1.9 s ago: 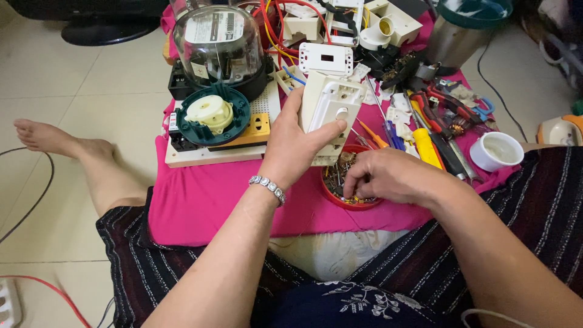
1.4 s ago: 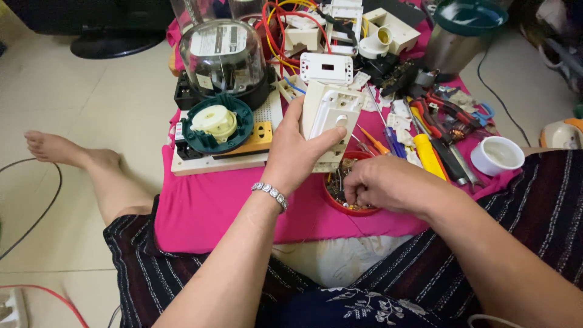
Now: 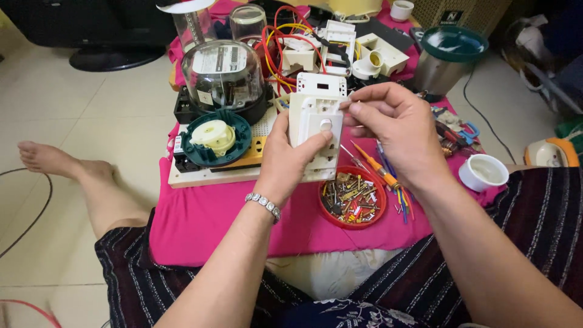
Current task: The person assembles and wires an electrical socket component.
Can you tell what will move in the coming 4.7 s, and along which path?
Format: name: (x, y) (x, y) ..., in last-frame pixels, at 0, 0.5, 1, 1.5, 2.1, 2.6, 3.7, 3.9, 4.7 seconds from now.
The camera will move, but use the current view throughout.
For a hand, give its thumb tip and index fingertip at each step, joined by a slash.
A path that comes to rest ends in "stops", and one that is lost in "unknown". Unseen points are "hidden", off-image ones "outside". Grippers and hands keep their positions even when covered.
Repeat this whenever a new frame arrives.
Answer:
white switch socket with cream back box: (317, 132) (319, 131) (321, 126) (323, 128) (322, 128) (327, 125) (324, 124) (325, 124) (328, 127)
small metal screw: (344, 105) (343, 113) (343, 120) (342, 127) (335, 132) (346, 130) (340, 129) (343, 129) (345, 132)
left hand: (325, 139)/(305, 113) (331, 139)/(309, 112) (333, 142)/(304, 108) (337, 150)/(313, 116) (333, 147)/(311, 119) (333, 149)/(317, 115) stops
right hand: (357, 107)/(354, 97) (345, 114)/(347, 111) (346, 120)/(351, 128) (345, 126)/(347, 136) (342, 135)/(342, 147) (352, 130)/(349, 139) (344, 134)/(347, 148) (347, 135)/(354, 148) (349, 135)/(354, 152)

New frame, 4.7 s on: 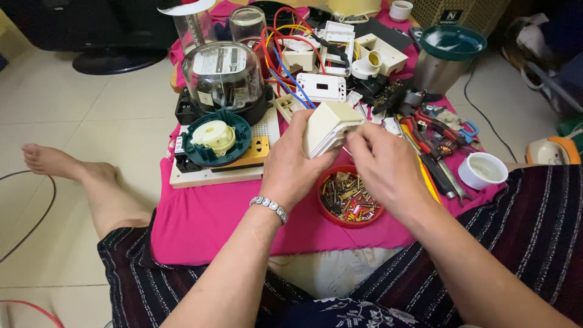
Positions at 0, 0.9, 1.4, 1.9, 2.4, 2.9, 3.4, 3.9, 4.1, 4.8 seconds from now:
left hand: (337, 151)/(318, 117) (334, 152)/(317, 118) (331, 153)/(314, 120) (329, 151)/(313, 119) (329, 152)/(315, 119) (329, 152)/(315, 120) (327, 154)/(313, 120) (329, 156)/(315, 121) stops
right hand: (350, 136)/(355, 152) (348, 127)/(346, 145) (341, 141)/(348, 148) (342, 142)/(343, 151) (345, 138)/(343, 150) (346, 141)/(345, 150) (344, 142)/(348, 148) (345, 141)/(345, 151) (352, 136)/(340, 153) (347, 138)/(340, 149)

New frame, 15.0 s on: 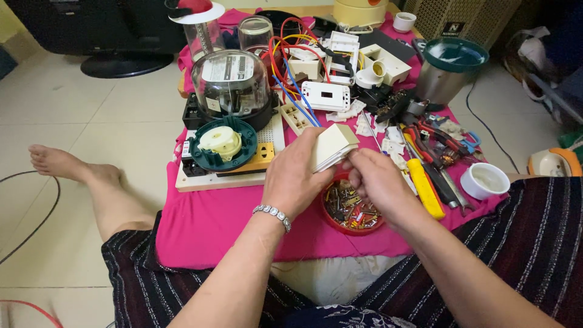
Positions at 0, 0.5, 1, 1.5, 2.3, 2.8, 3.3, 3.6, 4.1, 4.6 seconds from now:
right hand: (356, 155)/(344, 168) (353, 153)/(347, 166) (349, 154)/(344, 165) (354, 156)/(346, 164) (353, 158)/(346, 165) (352, 159)/(349, 174) (353, 160)/(342, 168) (352, 153)/(349, 170) (355, 164)/(349, 180) (351, 158)/(347, 169)

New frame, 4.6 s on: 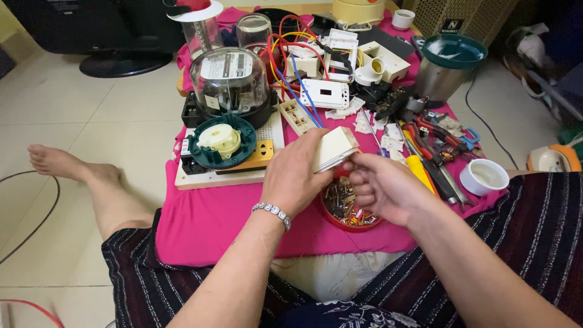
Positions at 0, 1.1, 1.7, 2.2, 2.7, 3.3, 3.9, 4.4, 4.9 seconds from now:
white switch socket with cream back box: (334, 149) (334, 150) (335, 150) (333, 150) (332, 145) (318, 112) (339, 130) (347, 140) (341, 150)
small metal screw: hidden hidden hidden hidden (348, 153) (317, 86) (310, 128) hidden hidden
left hand: (326, 171)/(327, 135) (328, 172)/(326, 137) (325, 171)/(326, 137) (326, 170)/(325, 137) (329, 164)/(323, 132) (336, 109)/(303, 96) (340, 142)/(320, 121) (315, 128)/(289, 125) (312, 125)/(307, 116)
right hand: (350, 155)/(347, 166) (349, 161)/(347, 178) (352, 156)/(344, 166) (349, 159)/(351, 163) (357, 151)/(346, 165) (339, 142)/(327, 143) (366, 142)/(371, 116) (369, 140)/(369, 125) (363, 147)/(363, 127)

